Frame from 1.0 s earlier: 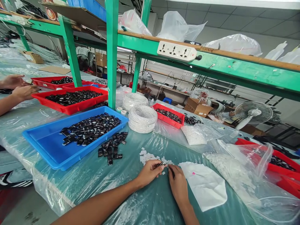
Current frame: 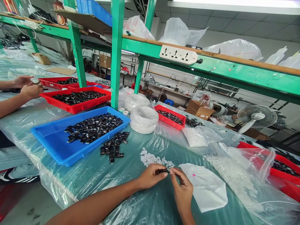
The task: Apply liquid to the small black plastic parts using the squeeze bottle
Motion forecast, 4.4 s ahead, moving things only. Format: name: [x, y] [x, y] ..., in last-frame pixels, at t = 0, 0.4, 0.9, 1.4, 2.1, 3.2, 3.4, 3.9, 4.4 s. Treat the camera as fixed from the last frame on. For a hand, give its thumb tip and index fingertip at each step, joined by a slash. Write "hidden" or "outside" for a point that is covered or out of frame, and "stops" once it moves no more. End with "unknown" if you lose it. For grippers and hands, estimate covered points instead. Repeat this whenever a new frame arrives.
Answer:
left hand: [169, 173]/[164, 179] [168, 173]/[163, 180] [167, 175]/[164, 182] [167, 175]/[168, 178] [113, 110]/[112, 111] [107, 214]/[120, 195] [107, 212]/[120, 192] [115, 208]/[121, 194] [155, 130]/[155, 119]
right hand: [172, 173]/[170, 170] [171, 175]/[169, 169] [169, 177]/[168, 172] [167, 176]/[166, 171] [163, 180]/[159, 173] [154, 186]/[154, 177] [152, 189]/[151, 180] [149, 191]/[148, 181] [157, 189]/[152, 183]

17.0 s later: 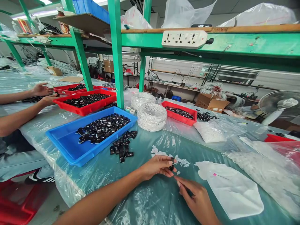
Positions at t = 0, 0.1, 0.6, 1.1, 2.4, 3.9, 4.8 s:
small black plastic part: [172, 164] [168, 158] [150, 149] [139, 144] stops
small black plastic part: hidden hidden hidden hidden [165, 154] [168, 159] [173, 174]
left hand: [174, 162]/[177, 163] [172, 160]/[173, 159] [141, 140]/[137, 140] [134, 140]/[138, 140] [166, 155]/[167, 151] [172, 164]/[171, 158] [174, 182]/[178, 168]
right hand: [180, 184]/[173, 177] [180, 186]/[173, 177] [179, 188]/[173, 180] [179, 188]/[172, 180] [232, 173]/[231, 167] [216, 177]/[212, 172] [180, 188]/[176, 174]

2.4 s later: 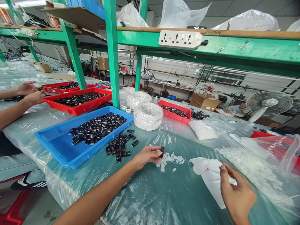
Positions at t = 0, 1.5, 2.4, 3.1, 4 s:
small black plastic part: [162, 153] [165, 157] [170, 171] [181, 167] [178, 172]
left hand: [163, 153]/[164, 149] [169, 162]/[168, 156] [171, 179]/[175, 165] [176, 176]/[177, 163] [176, 179]/[179, 167]
right hand: [224, 168]/[223, 162] [210, 172]/[205, 167] [177, 185]/[173, 171] [184, 171]/[180, 167] [182, 179]/[178, 169]

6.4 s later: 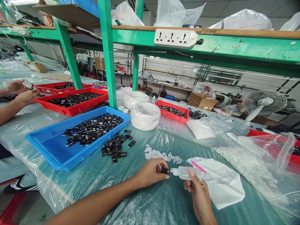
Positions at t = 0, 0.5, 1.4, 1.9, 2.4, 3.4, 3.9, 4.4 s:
right hand: [189, 171]/[186, 173] [185, 176]/[186, 171] [184, 178]/[185, 173] [187, 178]/[189, 172] [189, 174]/[186, 170] [191, 174]/[189, 171] [185, 179]/[187, 172] [185, 177]/[187, 171]

